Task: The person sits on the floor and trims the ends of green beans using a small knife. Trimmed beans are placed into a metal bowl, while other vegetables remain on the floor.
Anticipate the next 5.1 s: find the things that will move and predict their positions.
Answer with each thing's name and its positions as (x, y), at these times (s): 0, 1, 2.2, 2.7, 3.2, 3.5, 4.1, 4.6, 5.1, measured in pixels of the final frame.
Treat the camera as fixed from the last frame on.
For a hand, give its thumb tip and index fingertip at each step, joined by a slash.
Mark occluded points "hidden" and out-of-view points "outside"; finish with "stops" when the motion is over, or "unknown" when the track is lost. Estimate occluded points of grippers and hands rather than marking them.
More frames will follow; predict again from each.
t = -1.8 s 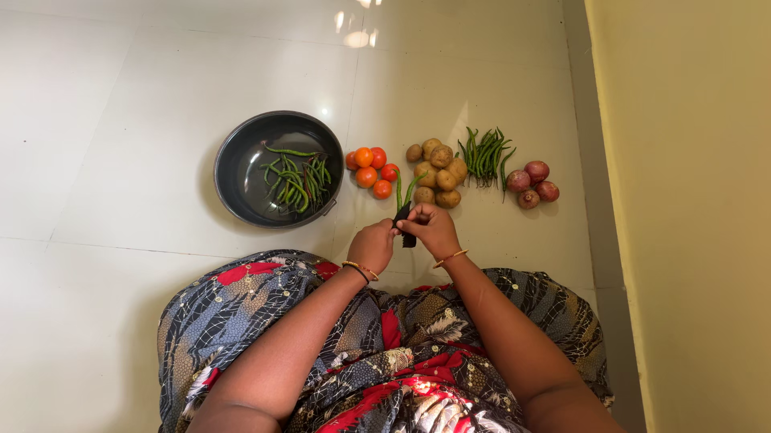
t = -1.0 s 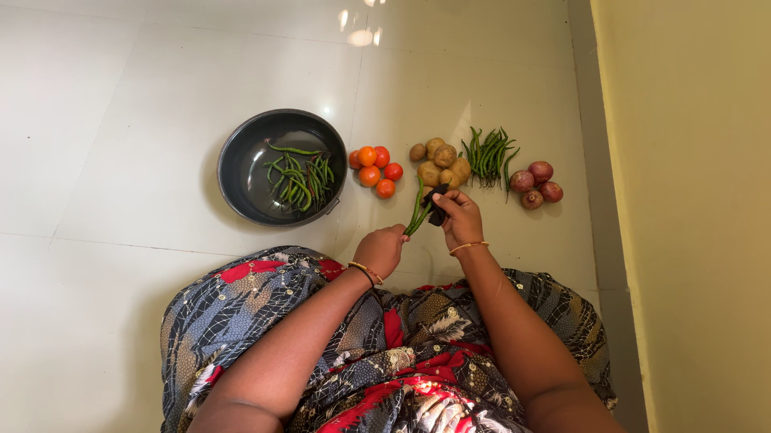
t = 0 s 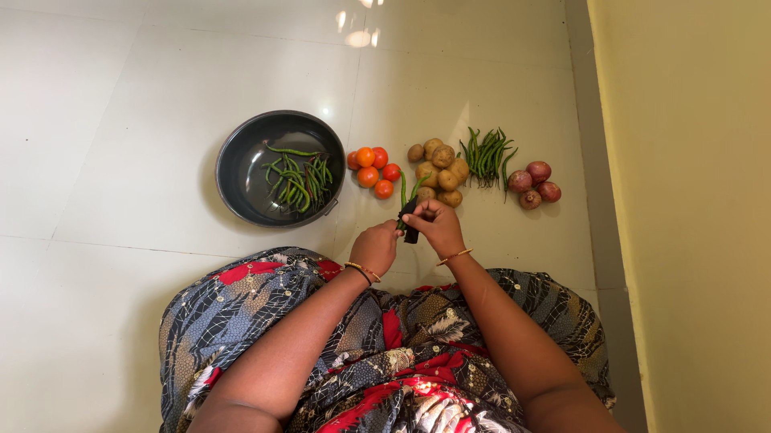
small black cloth: (410, 223) (422, 213) (428, 210) (412, 222) (407, 225) (415, 221) (409, 230) (407, 232) (410, 224)
small bunch of green pods: (407, 196) (413, 208) (417, 214) (411, 196) (409, 194) (417, 197) (408, 202) (415, 200) (423, 195)
right hand: (407, 216)/(415, 217) (421, 203)/(431, 205) (426, 201)/(437, 204) (409, 217)/(420, 216) (406, 222)/(418, 222) (416, 212)/(427, 212) (406, 223)/(415, 220) (400, 230)/(413, 227) (407, 222)/(419, 220)

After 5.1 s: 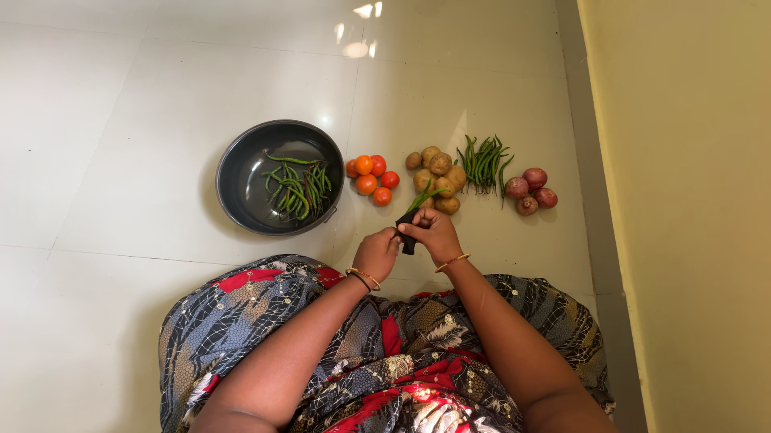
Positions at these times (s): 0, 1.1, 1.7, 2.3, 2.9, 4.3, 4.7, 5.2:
small black cloth: (407, 230) (408, 230) (409, 226) (401, 226) (420, 217) (401, 226) (417, 212) (411, 217)
small bunch of green pods: (419, 201) (415, 206) (406, 209) (408, 200) (409, 221) (411, 200) (411, 224) (413, 215)
left hand: (398, 238)/(398, 239) (400, 248)/(400, 259) stops
right hand: (404, 227)/(416, 225) (403, 228)/(403, 224) (407, 222)/(415, 219) (402, 228)/(407, 222) (423, 207)/(426, 210) (405, 221)/(416, 222) (425, 204)/(433, 207) (417, 208)/(425, 211)

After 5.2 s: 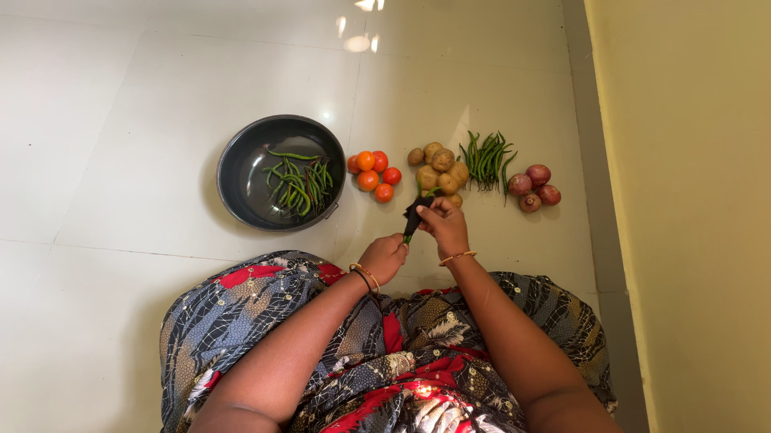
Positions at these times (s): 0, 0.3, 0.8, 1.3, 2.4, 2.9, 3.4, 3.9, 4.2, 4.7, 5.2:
small black cloth: (414, 215) (404, 223) (414, 213) (405, 222) (409, 221) (414, 217) (425, 208) (403, 222) (419, 209) (401, 223) (417, 213)
small bunch of green pods: (416, 214) (410, 199) (419, 205) (412, 198) (420, 198) (423, 199) (412, 230) (412, 199) (407, 229) (413, 200) (408, 233)
right hand: (420, 207)/(428, 209) (406, 219)/(416, 221) (421, 205)/(431, 209) (410, 217)/(420, 218) (414, 214)/(423, 216) (420, 212)/(429, 214) (433, 203)/(442, 210) (408, 219)/(417, 221) (427, 204)/(436, 208) (405, 222)/(416, 222) (423, 208)/(431, 214)

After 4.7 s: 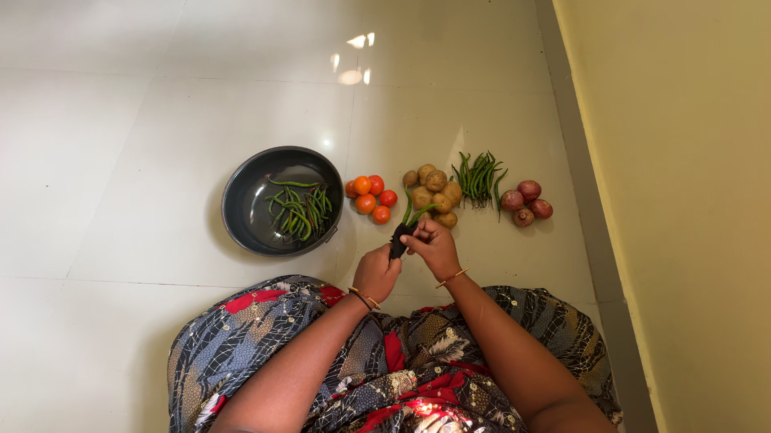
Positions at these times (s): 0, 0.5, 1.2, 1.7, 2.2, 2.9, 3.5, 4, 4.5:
small black cloth: (400, 239) (415, 228) (412, 229) (417, 226) (402, 244) (400, 242) (415, 229) (404, 240) (424, 226)
small bunch of green pods: (411, 216) (407, 249) (406, 248) (407, 246) (410, 221) (410, 220) (406, 249) (415, 220) (410, 250)
right hand: (404, 238)/(415, 238) (421, 224)/(429, 228) (419, 225)/(429, 228) (425, 220)/(434, 227) (404, 241)/(415, 244) (403, 240)/(413, 242) (422, 223)/(431, 230) (406, 236)/(417, 237) (431, 219)/(440, 225)

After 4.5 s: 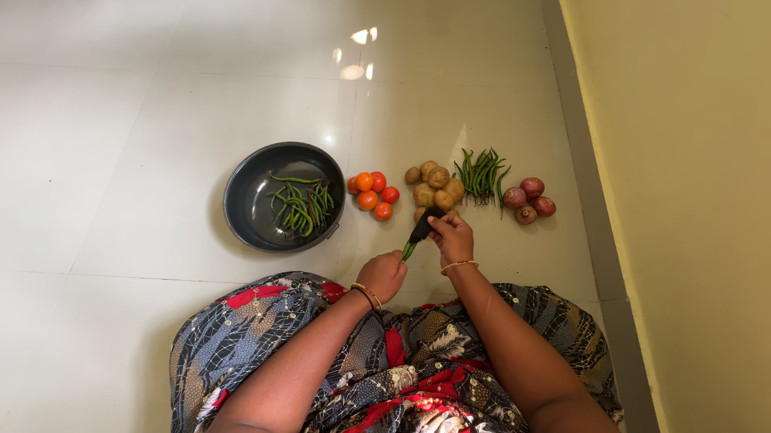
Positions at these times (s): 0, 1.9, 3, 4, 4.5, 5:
small black cloth: (424, 224) (461, 210) (441, 243) (425, 253) (431, 259) (423, 256)
left hand: (402, 263)/(396, 266) (462, 224)/(456, 222) (397, 305)/(398, 298) (405, 327)/(400, 312) (343, 237)/(341, 226) (305, 254)/(296, 251)
right hand: (431, 217)/(440, 223) (476, 203)/(469, 190) (442, 239)/(437, 238) (427, 250)/(421, 249) (434, 256)/(429, 251) (426, 253)/(425, 254)

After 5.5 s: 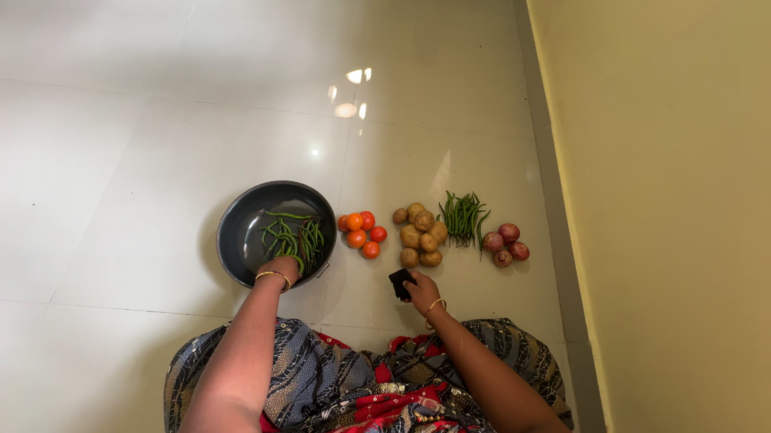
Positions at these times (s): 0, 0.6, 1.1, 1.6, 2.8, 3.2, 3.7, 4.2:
small black cloth: (401, 284) (401, 287) (398, 291) (399, 291) (394, 295) (403, 282) (414, 269) (408, 269)
curved green pod: hidden hidden hidden hidden (390, 283) (396, 277) (395, 274) (398, 264)
slender green pod: hidden hidden hidden hidden (388, 271) (397, 269) (406, 260) (396, 258)
left hand: (298, 272)/(292, 271) (290, 256)/(283, 254) (316, 263)/(309, 241) (295, 256)/(293, 246) (375, 285)/(378, 289) (387, 284)/(387, 293) (395, 287)/(399, 291) (390, 286)/(394, 286)
right hand: (404, 281)/(400, 282) (403, 285)/(401, 288) (400, 288)/(397, 291) (401, 289)/(398, 291) (391, 292)/(385, 291) (388, 279)/(386, 288) (403, 263)/(399, 265) (393, 268)/(399, 272)

